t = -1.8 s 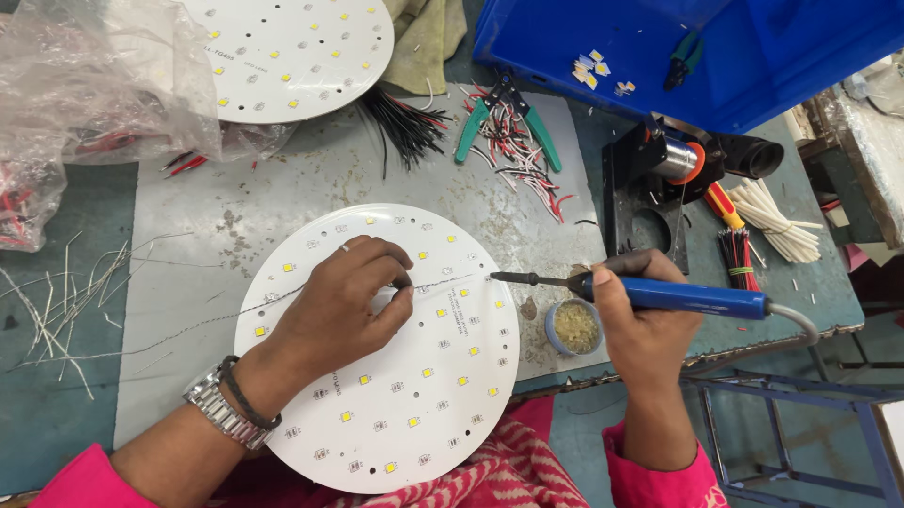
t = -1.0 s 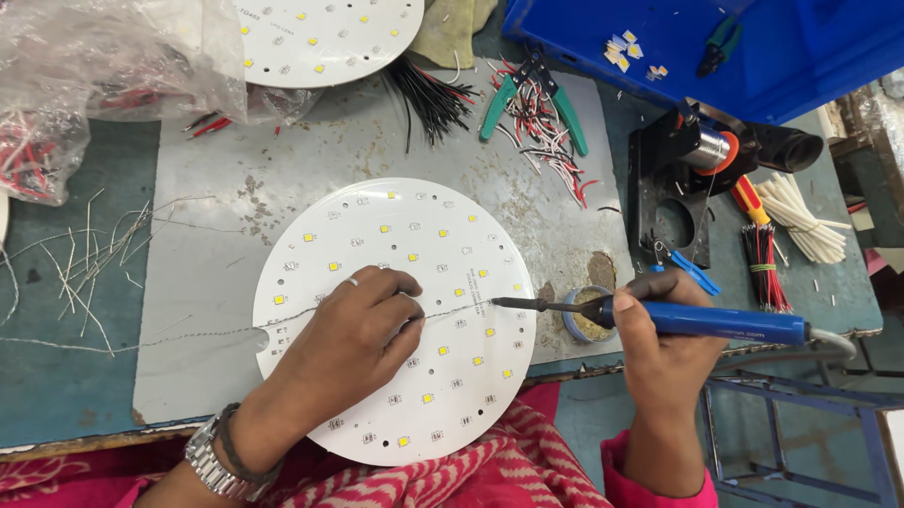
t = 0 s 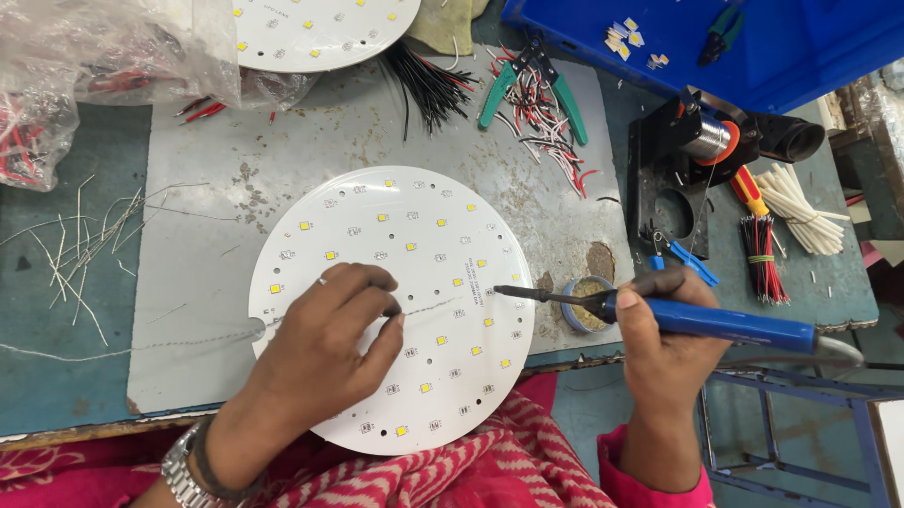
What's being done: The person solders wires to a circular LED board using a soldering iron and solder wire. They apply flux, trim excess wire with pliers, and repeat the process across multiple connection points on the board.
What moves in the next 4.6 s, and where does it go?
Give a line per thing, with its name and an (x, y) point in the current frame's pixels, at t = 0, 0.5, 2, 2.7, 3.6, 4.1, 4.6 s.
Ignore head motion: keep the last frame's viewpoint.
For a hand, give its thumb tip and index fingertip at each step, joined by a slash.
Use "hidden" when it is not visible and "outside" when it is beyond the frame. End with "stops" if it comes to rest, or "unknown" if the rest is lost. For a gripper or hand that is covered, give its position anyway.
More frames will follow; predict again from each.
blue soldering iron: (675, 317) (679, 328) (646, 343) (675, 334) (654, 362) (695, 346) (680, 344)
long twisted solder wire: (247, 333) (251, 341) (247, 334) (245, 330) (245, 327) (309, 320) (309, 321)
left hand: (396, 323)/(389, 311) (391, 336)/(387, 324) (399, 338)/(390, 331) (397, 325)/(390, 315) (394, 314)/(388, 307) (462, 328)/(458, 320) (460, 328)/(459, 317)
right hand: (627, 290)/(632, 300) (639, 300)/(647, 313) (597, 317)/(606, 320) (634, 306)/(642, 315) (606, 339)/(615, 336) (660, 317)/(666, 329) (637, 318)/(646, 322)

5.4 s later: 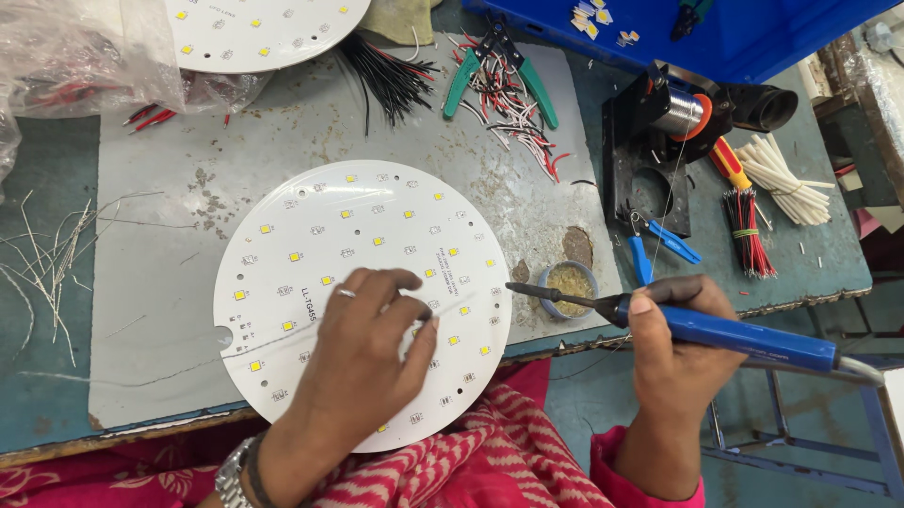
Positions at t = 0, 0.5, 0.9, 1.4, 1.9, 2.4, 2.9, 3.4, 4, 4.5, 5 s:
blue soldering iron: (681, 323) (675, 330) (661, 324) (675, 329) (687, 349) (667, 359) (676, 362) (686, 388) (685, 428) stops
long twisted solder wire: (280, 339) (287, 348) (288, 347) (289, 347) (286, 348) (287, 346) (279, 349) (253, 377) (271, 398) (271, 399) (245, 398)
left hand: (429, 328)/(421, 319) (453, 348)/(446, 337) (447, 343)/(440, 333) (448, 342)/(440, 331) (447, 343)/(439, 335) (449, 345)/(439, 336) (435, 344)/(427, 335) (404, 376)/(395, 369) (427, 406)/(417, 403) (431, 407)/(422, 400) (399, 396)/(387, 389)
right hand: (641, 297)/(651, 300) (633, 303)/(641, 306) (617, 300)/(626, 302) (631, 303)/(641, 305) (645, 320)/(653, 329) (622, 335)/(630, 343) (631, 334)/(642, 342) (638, 361)/(652, 369) (635, 399)/(653, 401) stops

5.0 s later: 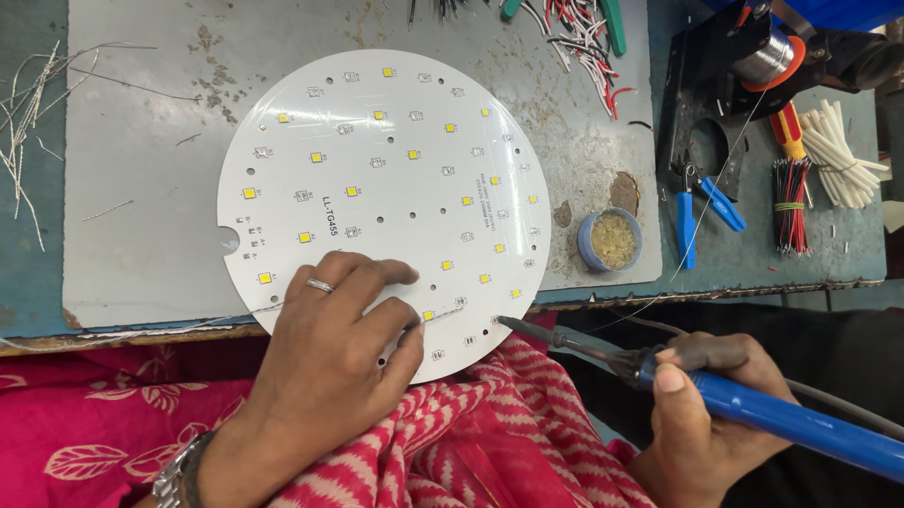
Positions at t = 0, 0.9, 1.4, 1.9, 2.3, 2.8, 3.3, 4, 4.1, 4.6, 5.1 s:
blue soldering iron: (718, 394) (715, 398) (713, 396) (715, 390) (699, 376) (700, 399) (695, 403) (716, 392) (697, 367) (659, 321) (672, 340)
long twisted solder wire: (247, 313) (250, 313) (250, 313) (242, 312) (238, 312) (245, 326) (243, 322) (339, 297) outside outside outside
left hand: (415, 331)/(404, 322) (419, 331)/(407, 323) (419, 330)/(406, 324) (416, 328)/(404, 319) (408, 325)/(397, 320) (425, 363)/(414, 354) (428, 359)/(417, 353) (316, 310)/(300, 303) (296, 303)/(280, 293) (288, 310)/(271, 307) (310, 312)/(294, 307)
right hand: (668, 361)/(681, 362) (659, 359)/(674, 366) (656, 362)/(670, 365) (662, 358)/(674, 361) (650, 346)/(663, 347) (649, 370)/(661, 370) (643, 375)/(660, 369) (682, 365)/(689, 369) (683, 346)/(689, 340) (660, 306)/(658, 296) (650, 315)/(651, 320)

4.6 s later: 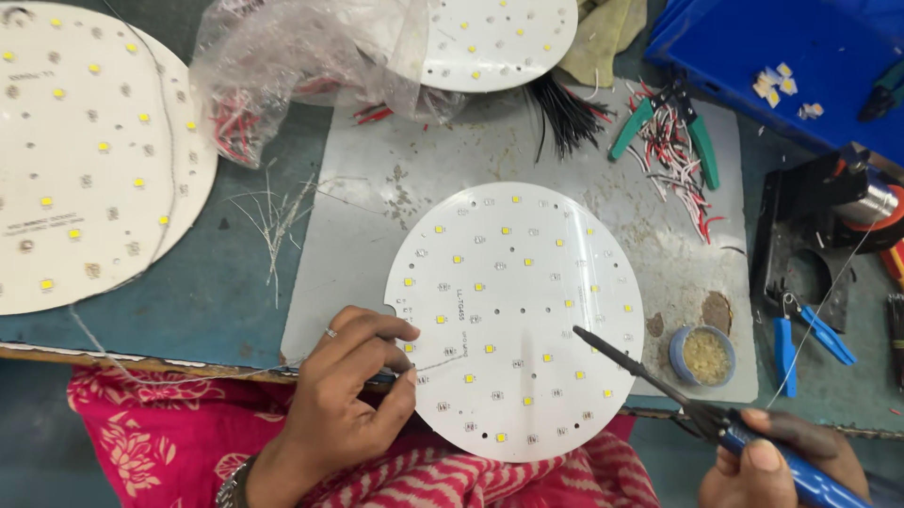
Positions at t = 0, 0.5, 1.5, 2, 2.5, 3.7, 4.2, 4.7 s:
blue soldering iron: (756, 447) (758, 465) (729, 432) (768, 440) outside outside hidden hidden
long twisted solder wire: (198, 377) (238, 371) (22, 409) hidden hidden hidden hidden hidden
left hand: (409, 375)/(398, 370) (426, 380)/(416, 373) (319, 408)/(311, 399) unknown
right hand: (757, 431)/(754, 419) (745, 440)/(747, 445) (750, 424)/(753, 416) (783, 425)/(779, 416) outside outside unknown

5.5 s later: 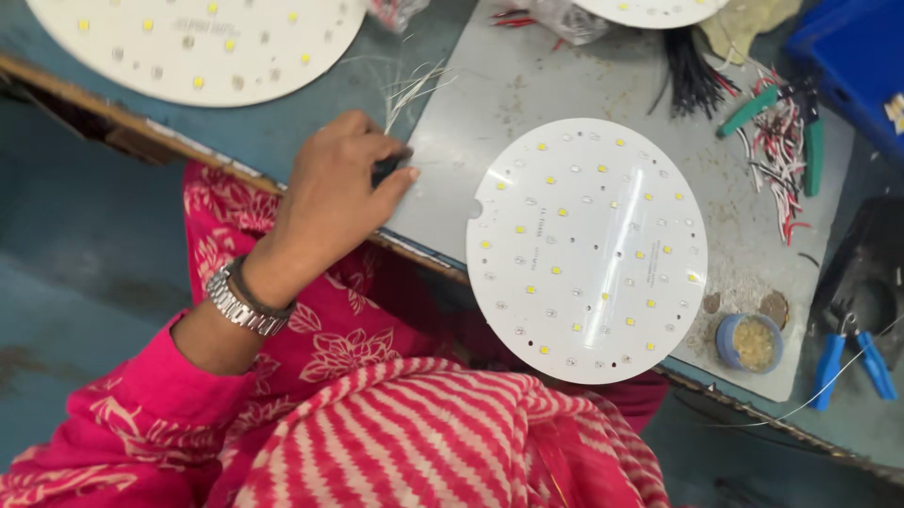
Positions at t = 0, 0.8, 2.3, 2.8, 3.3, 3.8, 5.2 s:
small blue flux tin: (750, 343) (750, 343) (750, 343) (706, 336) (698, 336) (699, 341) (676, 342)
short thin wire piece: hidden (410, 105) hidden hidden hidden (666, 341) (637, 309)
left hand: (411, 172)/(401, 157) (417, 162)/(415, 151) (562, 331)/(571, 318) (640, 317)/(653, 306) (649, 318)/(659, 306) (650, 341)/(658, 327) (616, 307)/(623, 294)
right hand: (876, 465)/outside (493, 211)/(492, 193) (639, 358)/(685, 338) (637, 342)/(779, 343) (612, 345)/(783, 364) (607, 346)/(786, 371) (613, 358)/(789, 343)

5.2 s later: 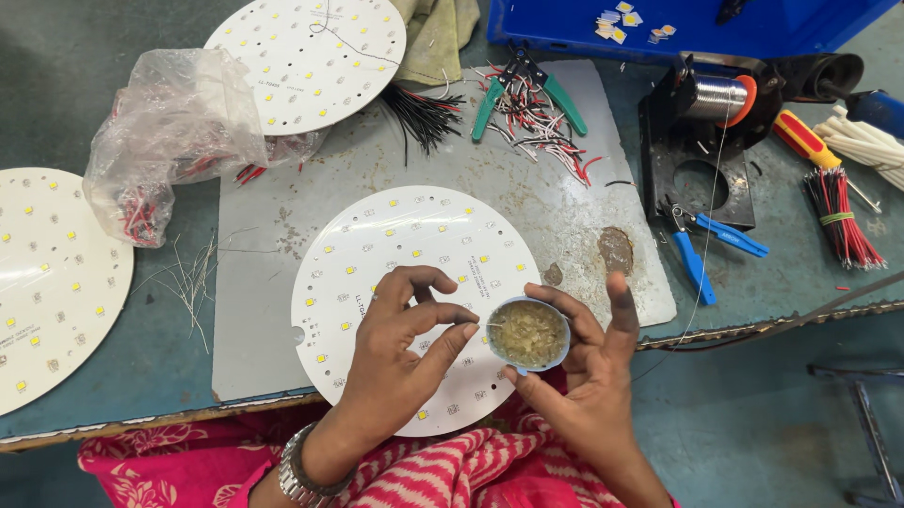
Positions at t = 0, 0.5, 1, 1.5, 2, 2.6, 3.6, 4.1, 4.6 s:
blue soldering iron: (873, 110) (873, 110) (873, 110) hidden hidden hidden hidden hidden (680, 187)
small blue flux tin: (528, 334) (549, 331) (524, 337) (566, 323) (620, 264) stops
short thin wire piece: (487, 325) (478, 326) (475, 334) (466, 334) hidden hidden (381, 236) (384, 235) (389, 232)
left hand: (469, 334)/(468, 320) (461, 337)/(458, 324) (461, 345)/(455, 334) (449, 346)/(443, 338) (353, 262)/(346, 252) (366, 241)/(362, 227) (373, 244)/(364, 243) (378, 243)/(367, 244) (381, 245)/(373, 243)
right hand: (511, 372)/(621, 274) (534, 365)/(642, 271) (513, 374)/(604, 277) (552, 359)/(654, 271) (611, 297)/(700, 225) (531, 377)/(532, 359) unknown

